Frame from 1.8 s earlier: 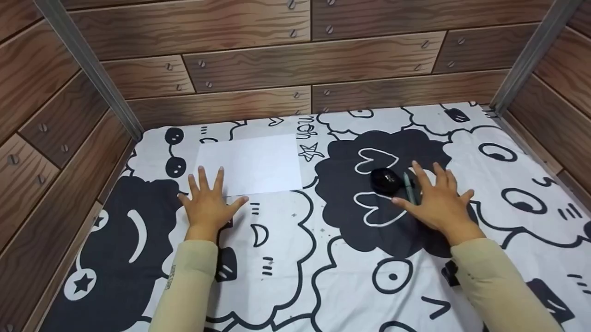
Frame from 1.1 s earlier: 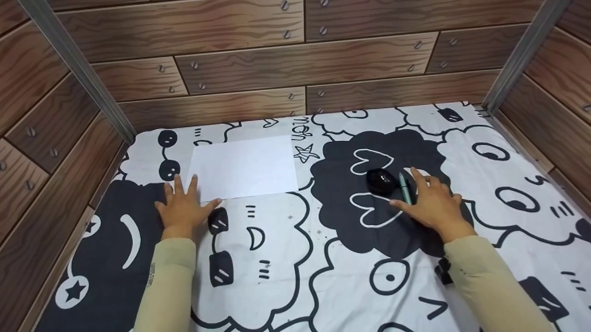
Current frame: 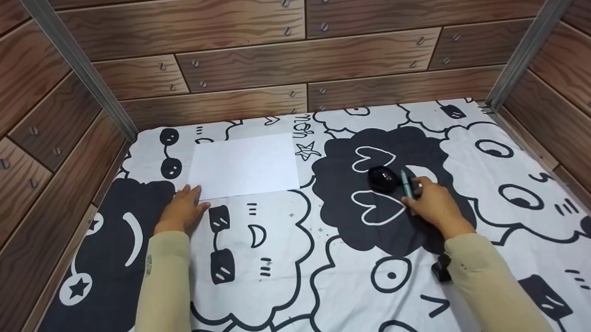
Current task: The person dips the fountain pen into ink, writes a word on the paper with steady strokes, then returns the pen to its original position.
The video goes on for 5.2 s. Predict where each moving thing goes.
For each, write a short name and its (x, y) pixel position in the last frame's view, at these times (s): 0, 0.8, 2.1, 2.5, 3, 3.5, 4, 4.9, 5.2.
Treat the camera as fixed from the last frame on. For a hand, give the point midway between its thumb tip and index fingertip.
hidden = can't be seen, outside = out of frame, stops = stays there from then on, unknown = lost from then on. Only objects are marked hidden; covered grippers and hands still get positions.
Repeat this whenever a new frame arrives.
white paper sheet: (243, 166) (243, 166) (243, 164) (244, 163) (252, 165) (262, 170) (270, 172) (295, 187) (303, 191)
left hand: (215, 199) (213, 198) (209, 203) (210, 204) (219, 205) (229, 204) (239, 208) (258, 219) (264, 222)
right hand: (413, 192) (414, 194) (425, 192) (423, 188) (422, 187) (423, 187) (421, 189) stops

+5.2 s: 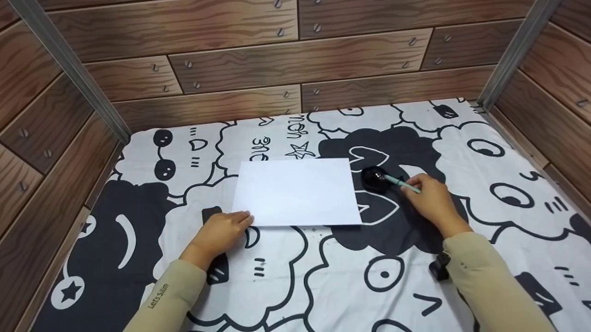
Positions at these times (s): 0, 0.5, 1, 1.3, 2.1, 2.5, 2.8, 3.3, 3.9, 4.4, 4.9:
white paper sheet: (296, 191) (304, 195) stops
left hand: (258, 223) (269, 230) (271, 232) (272, 234) (266, 224) (264, 224) unknown

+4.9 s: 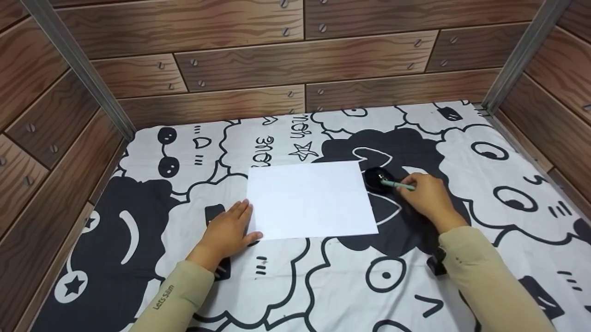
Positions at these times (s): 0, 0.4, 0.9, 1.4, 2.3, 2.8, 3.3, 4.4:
teal fountain pen: (398, 184) (400, 183) (400, 178) (399, 176) (382, 178) (370, 179) (359, 184) (351, 188)
right hand: (406, 190) (407, 188) (406, 183) (404, 180) (387, 182) (376, 184) (366, 189) (356, 192)

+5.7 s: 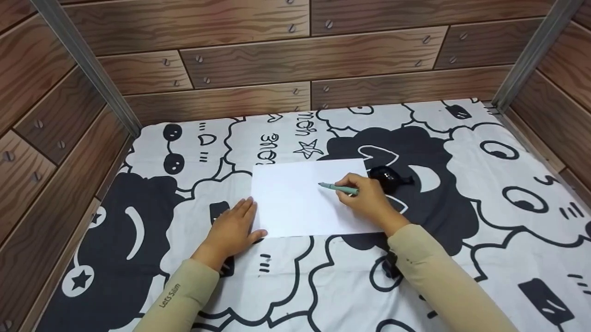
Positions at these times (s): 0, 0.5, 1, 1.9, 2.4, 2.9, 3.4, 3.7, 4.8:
teal fountain pen: (339, 188) (332, 189) (322, 191) (317, 191) (318, 191) (322, 190) (326, 190) (330, 190) (347, 189)
right hand: (344, 194) (338, 194) (330, 196) (324, 196) (325, 197) (329, 196) (333, 196) (337, 196) (352, 196)

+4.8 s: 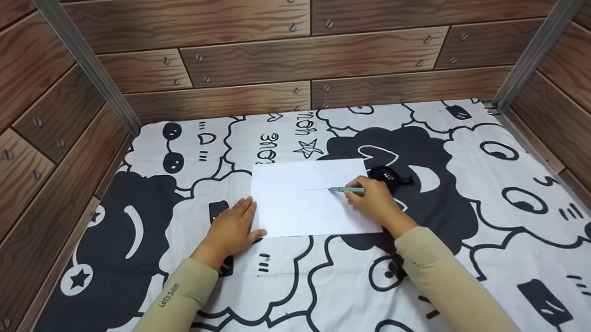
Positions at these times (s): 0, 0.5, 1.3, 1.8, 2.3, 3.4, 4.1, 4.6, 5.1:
teal fountain pen: (346, 189) (351, 190) (342, 184) (334, 180) (331, 180) (329, 187) (326, 195) (322, 200) (317, 205)
right hand: (352, 195) (356, 195) (348, 189) (340, 185) (337, 185) (336, 194) (333, 201) (329, 206) (324, 211)

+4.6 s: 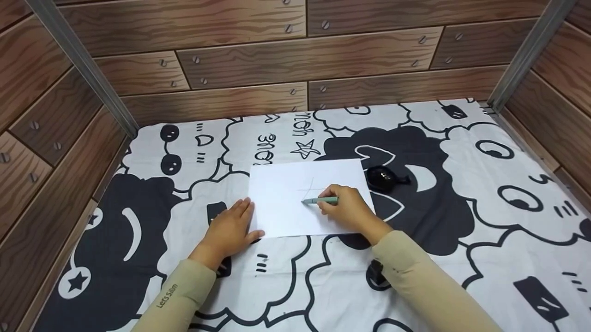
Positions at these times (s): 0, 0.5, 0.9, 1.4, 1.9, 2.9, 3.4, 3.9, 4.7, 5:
teal fountain pen: (319, 200) (314, 205) (314, 201) (324, 192) (326, 190) (328, 193) (331, 196) (337, 199) (344, 204) (346, 205)
right hand: (327, 206) (321, 211) (320, 207) (330, 198) (333, 197) (335, 199) (338, 202) (343, 205) (350, 209) (352, 210)

